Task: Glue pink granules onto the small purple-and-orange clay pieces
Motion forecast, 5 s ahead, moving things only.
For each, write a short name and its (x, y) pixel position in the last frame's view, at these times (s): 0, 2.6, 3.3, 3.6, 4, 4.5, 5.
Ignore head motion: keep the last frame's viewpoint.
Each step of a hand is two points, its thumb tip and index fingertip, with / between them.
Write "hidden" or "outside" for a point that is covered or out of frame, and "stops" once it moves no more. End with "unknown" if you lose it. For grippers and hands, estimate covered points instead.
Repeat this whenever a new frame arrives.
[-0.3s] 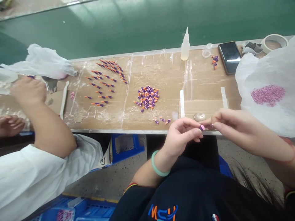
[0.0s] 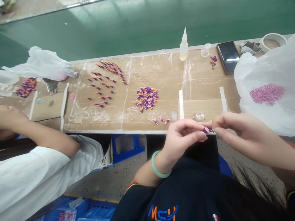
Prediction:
small purple-and-orange clay piece: hidden (145, 98) (151, 103) (168, 117) (201, 130) (231, 131) (225, 131)
thin glue applicator stick: (212, 130) hidden hidden hidden hidden hidden (236, 127)
left hand: (207, 134)/(204, 131) (146, 100)/(146, 99) (153, 104)/(146, 105) (169, 117)/(166, 117) (206, 127)/(199, 131) (238, 129)/(230, 134) (235, 128)/(222, 131)
right hand: (215, 127)/(219, 138) (278, 109)/(271, 108) (256, 103)/(256, 106) (256, 103)/(256, 105) (265, 109)/(265, 112) (236, 127)/(235, 132) (236, 128)/(235, 131)

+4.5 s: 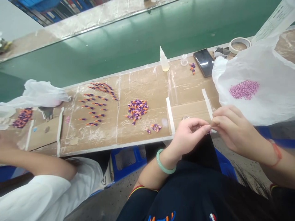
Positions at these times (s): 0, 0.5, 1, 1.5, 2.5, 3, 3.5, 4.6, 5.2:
small purple-and-orange clay piece: (210, 130) (205, 130) (204, 131) (202, 128) (190, 126) (178, 127) (177, 127) (185, 128) (184, 127)
thin glue applicator stick: hidden (212, 125) (208, 127) hidden hidden (188, 117) (186, 121) (189, 128) (187, 127)
left hand: (214, 127)/(211, 132) (211, 126)/(203, 131) (209, 125)/(203, 131) (203, 127)/(201, 132) (189, 124)/(188, 127) (181, 129)/(178, 127) (179, 129)/(177, 128) (187, 133)/(184, 129) (186, 130)/(183, 130)
right hand: (215, 125)/(213, 130) (213, 126)/(212, 129) (211, 125)/(211, 130) (207, 125)/(210, 132) (198, 120)/(198, 125) (194, 117)/(197, 121) (189, 119)/(192, 124) (187, 127)/(191, 133) (188, 127)/(191, 132)

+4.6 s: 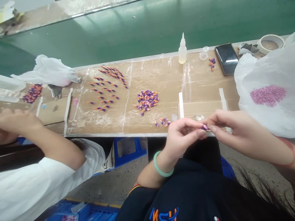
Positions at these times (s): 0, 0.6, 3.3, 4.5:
small purple-and-orange clay piece: hidden hidden (143, 113) (170, 121)
left hand: (208, 133)/(202, 129) (206, 130)/(200, 129) (143, 116)/(139, 121) (171, 121)/(167, 120)

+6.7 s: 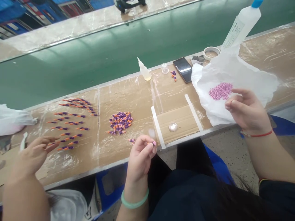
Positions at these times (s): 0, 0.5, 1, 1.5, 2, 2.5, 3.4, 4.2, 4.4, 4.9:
small purple-and-orange clay piece: (153, 143) (154, 146) (193, 135) (187, 136) (186, 137) (185, 139) (163, 146) (166, 146) (166, 145) (168, 143)
thin glue applicator stick: hidden hidden hidden hidden hidden hidden (172, 125) (170, 144) stops
left hand: (153, 143)/(151, 145) (153, 144)/(152, 146) (195, 133)/(194, 135) (189, 128)/(187, 135) (186, 132)/(184, 137) (186, 134)/(183, 138) (165, 147)/(164, 145) (164, 151)/(166, 145) (164, 150)/(166, 145) (167, 147)/(168, 144)
right hand: (229, 103)/(231, 92) (220, 113)/(222, 111) (196, 131)/(198, 133) (187, 131)/(185, 132) (187, 132)/(191, 139) (187, 133)/(190, 140) (177, 126)/(182, 126) (171, 143)/(178, 149) stops

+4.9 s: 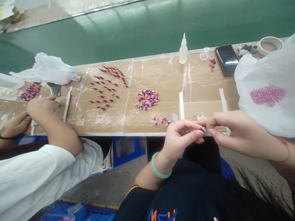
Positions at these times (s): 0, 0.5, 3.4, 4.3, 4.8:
small purple-and-orange clay piece: hidden hidden (169, 121) (180, 124) (181, 124)
left hand: (205, 133)/(201, 131) (206, 130)/(199, 129) (171, 122)/(171, 123) (182, 125)/(180, 124) (183, 125)/(182, 125)
right hand: (210, 130)/(214, 139) (207, 129)/(206, 137) unknown

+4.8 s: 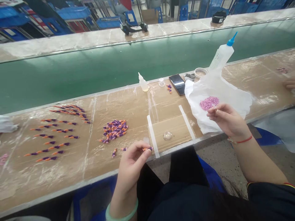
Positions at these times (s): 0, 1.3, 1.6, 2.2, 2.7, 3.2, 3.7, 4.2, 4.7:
small purple-and-orange clay piece: (148, 149) (182, 142) (183, 143) (158, 151) (157, 155) (158, 149) (161, 150) (163, 150) (164, 148)
thin glue applicator stick: hidden hidden hidden (174, 131) (168, 133) (164, 143) (167, 148) (168, 149) hidden
left hand: (149, 150)/(149, 149) (187, 142)/(185, 147) (186, 142)/(184, 148) (161, 153)/(159, 153) (160, 156)/(158, 157) (159, 154)/(157, 151) (163, 156)/(159, 153) (164, 156)/(162, 152) (165, 152)/(163, 151)
right hand: (215, 111)/(215, 111) (190, 140)/(190, 145) (189, 140)/(190, 146) (179, 134)/(184, 137) (171, 134)/(176, 135) (165, 141)/(169, 146) (169, 147)/(172, 154) stops

